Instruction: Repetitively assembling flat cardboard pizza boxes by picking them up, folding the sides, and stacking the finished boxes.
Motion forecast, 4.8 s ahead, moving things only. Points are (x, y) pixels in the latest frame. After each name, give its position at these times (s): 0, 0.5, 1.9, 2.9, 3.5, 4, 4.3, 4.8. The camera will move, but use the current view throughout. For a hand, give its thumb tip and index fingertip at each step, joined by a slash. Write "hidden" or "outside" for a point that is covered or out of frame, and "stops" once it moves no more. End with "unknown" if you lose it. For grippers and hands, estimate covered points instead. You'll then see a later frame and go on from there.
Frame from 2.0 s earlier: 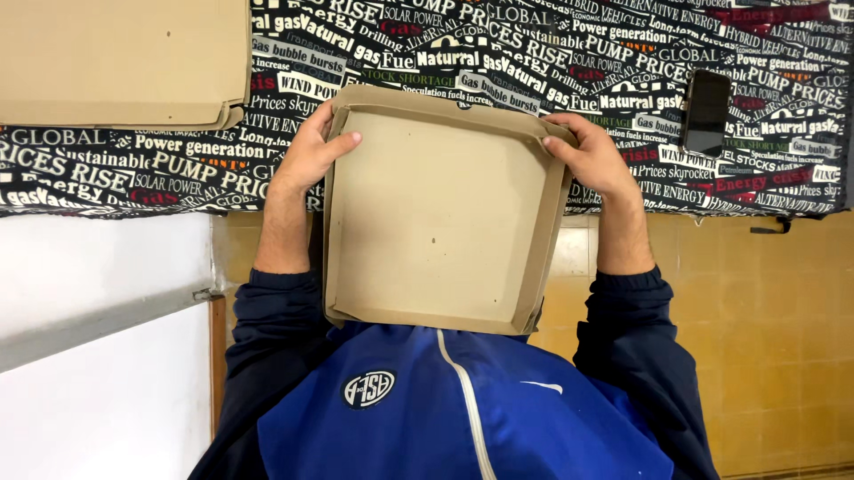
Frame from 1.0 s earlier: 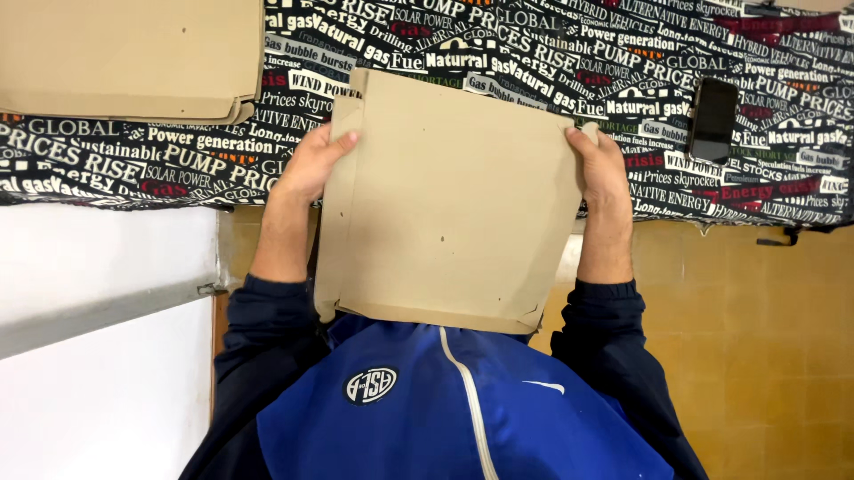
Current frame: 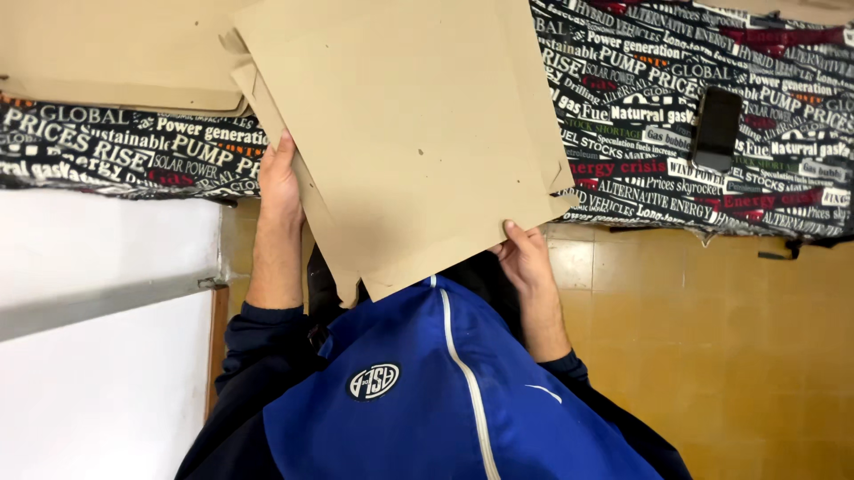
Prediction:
brown cardboard pizza box: (400, 133) (240, 87) outside stops
cardboard pizza box lid: hidden hidden hidden outside outside (462, 107) (467, 107) (468, 111)
left hand: (283, 128)/(293, 125) (109, 114)/(126, 103) (277, 72)/(271, 48) outside (365, 107)/(350, 81) (358, 190)/(352, 156) (372, 195)/(350, 143) (385, 210)/(346, 156)
right hand: (508, 225)/(505, 214) (442, 261)/(425, 237) (560, 185)/(558, 172) (552, 172)/(553, 164) (546, 175)/(558, 163) (531, 219)/(549, 193) (534, 229)/(553, 202) (535, 238)/(564, 204)

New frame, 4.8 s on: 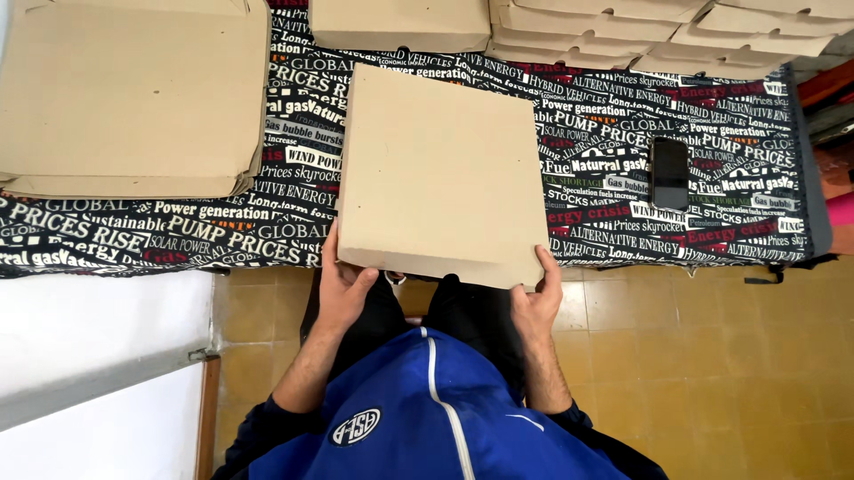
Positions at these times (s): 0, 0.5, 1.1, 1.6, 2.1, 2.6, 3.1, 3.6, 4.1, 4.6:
cardboard pizza box lid: (443, 173) (446, 168) (456, 145) (571, 109) (532, 186) (392, 97) (459, 171) (464, 159) stops
cardboard pizza box base: hidden (342, 180) (347, 177) (284, 185) (380, 149) (465, 176) (446, 175) (461, 159) stops
left hand: (373, 268)/(334, 221) (347, 257)/(333, 234) (271, 258)/(256, 242) (131, 286)/(123, 269) (230, 218)/(225, 203) (381, 219)/(342, 185) (349, 240)/(328, 213) (366, 221)/(354, 197) (356, 226)/(345, 200) (351, 232)/(349, 208)
right hand: (518, 283)/(541, 249) (521, 275)/(553, 249) (555, 271)/(569, 252) (543, 257)/(528, 254) (536, 263)/(527, 260) (554, 273)/(555, 245) (536, 270)/(547, 225) (551, 236)/(555, 210) (533, 238)/(547, 214) (524, 261)/(554, 237)

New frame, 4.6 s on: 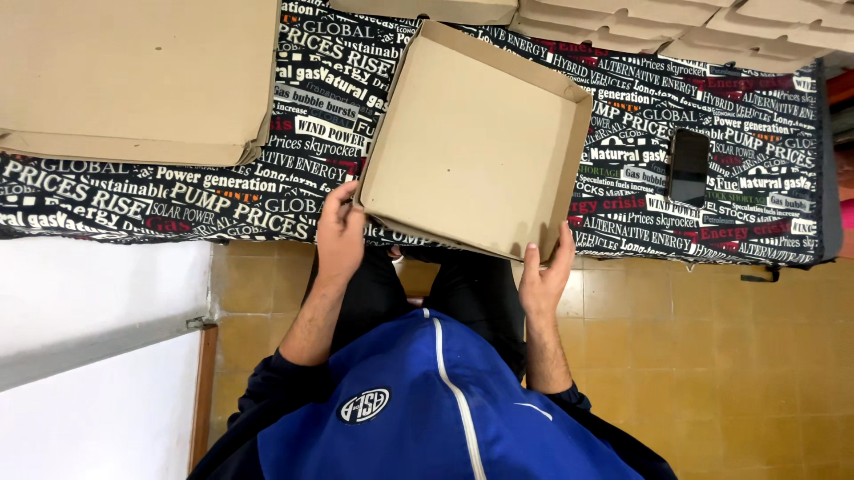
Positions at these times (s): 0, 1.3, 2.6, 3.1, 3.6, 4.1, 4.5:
cardboard pizza box lid: (476, 140) (508, 194) (498, 153) (503, 156) (501, 179) (477, 197) (495, 165)
cardboard pizza box base: (474, 140) (511, 192) (498, 153) (503, 156) (501, 179) (477, 197) (495, 165)
left hand: (359, 208)/(358, 183) (401, 154)/(386, 134) (439, 217)/(425, 192) (441, 228)/(442, 210) (369, 173)/(368, 160) (353, 171)/(365, 152) (401, 201)/(371, 167)
right hand: (534, 247)/(567, 224) (542, 271)/(553, 261) (544, 239)/(536, 233) (531, 253)/(535, 241) (572, 263)/(569, 244) (569, 259)/(571, 241) (579, 261)/(539, 227)

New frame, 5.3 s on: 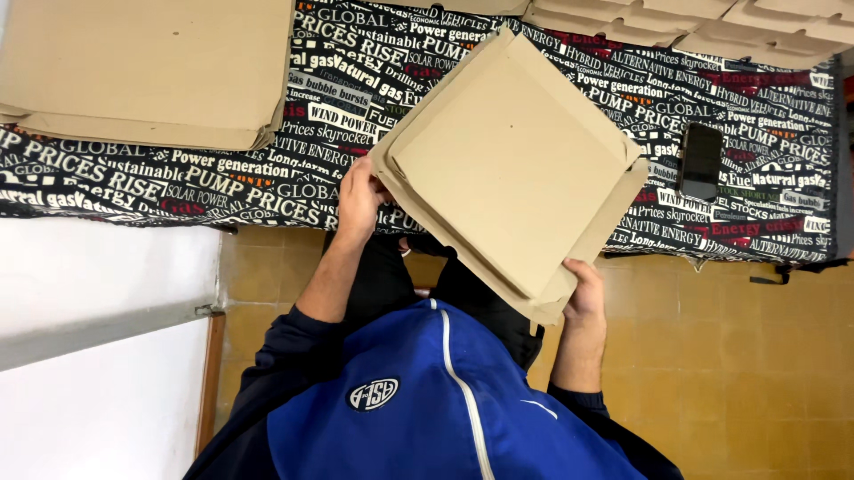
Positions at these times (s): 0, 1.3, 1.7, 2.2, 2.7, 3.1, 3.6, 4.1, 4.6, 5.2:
cardboard pizza box lid: (507, 180) (490, 202) (496, 202) (486, 174) (477, 150) (476, 144) (294, 81) (155, 68) (158, 71) (159, 42)
cardboard pizza box base: (511, 167) (494, 188) (492, 200) (472, 175) (463, 151) (460, 142) (283, 80) (142, 65) (146, 66) (154, 43)
left hand: (370, 161)/(380, 154) (394, 208)/(406, 179) (400, 177)/(404, 174) (374, 156)/(379, 158) (373, 155)/(375, 160) (356, 154)/(359, 156) (181, 103)/(202, 90) (122, 119)/(116, 130) (171, 128)/(139, 126) (385, 136)/(374, 106)
right hand: (565, 258)/(562, 240) (578, 257)/(594, 230) (564, 254)/(573, 240) (603, 246)/(589, 224) (569, 236)/(569, 224) (561, 238)/(550, 219) (551, 239)/(537, 222) (542, 236)/(528, 223) (542, 236)/(530, 225) (535, 222)/(539, 208)

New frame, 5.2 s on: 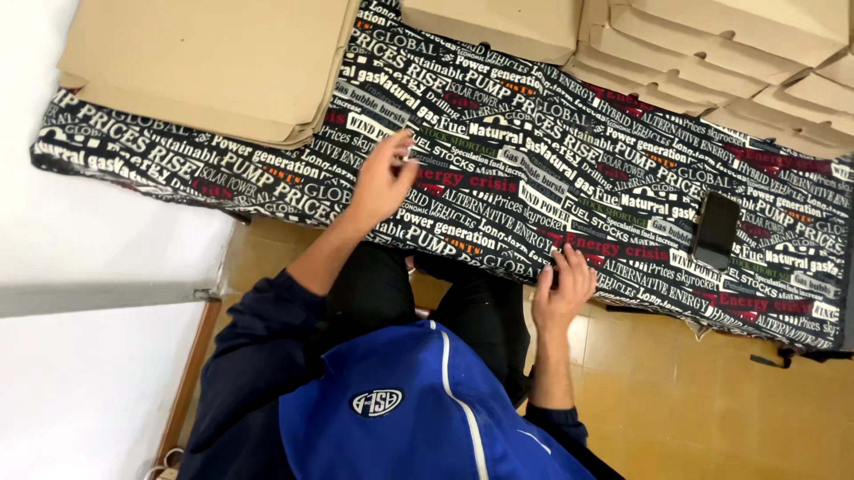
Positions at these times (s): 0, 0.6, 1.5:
brown cardboard pizza box: (491, 23) (491, 23) outside
left hand: (416, 160)/(411, 131) (458, 27)/(488, 43) (464, 21)/(457, 24)
right hand: (547, 265)/(552, 252) (548, 278)/(552, 258) (544, 283)/(554, 259)

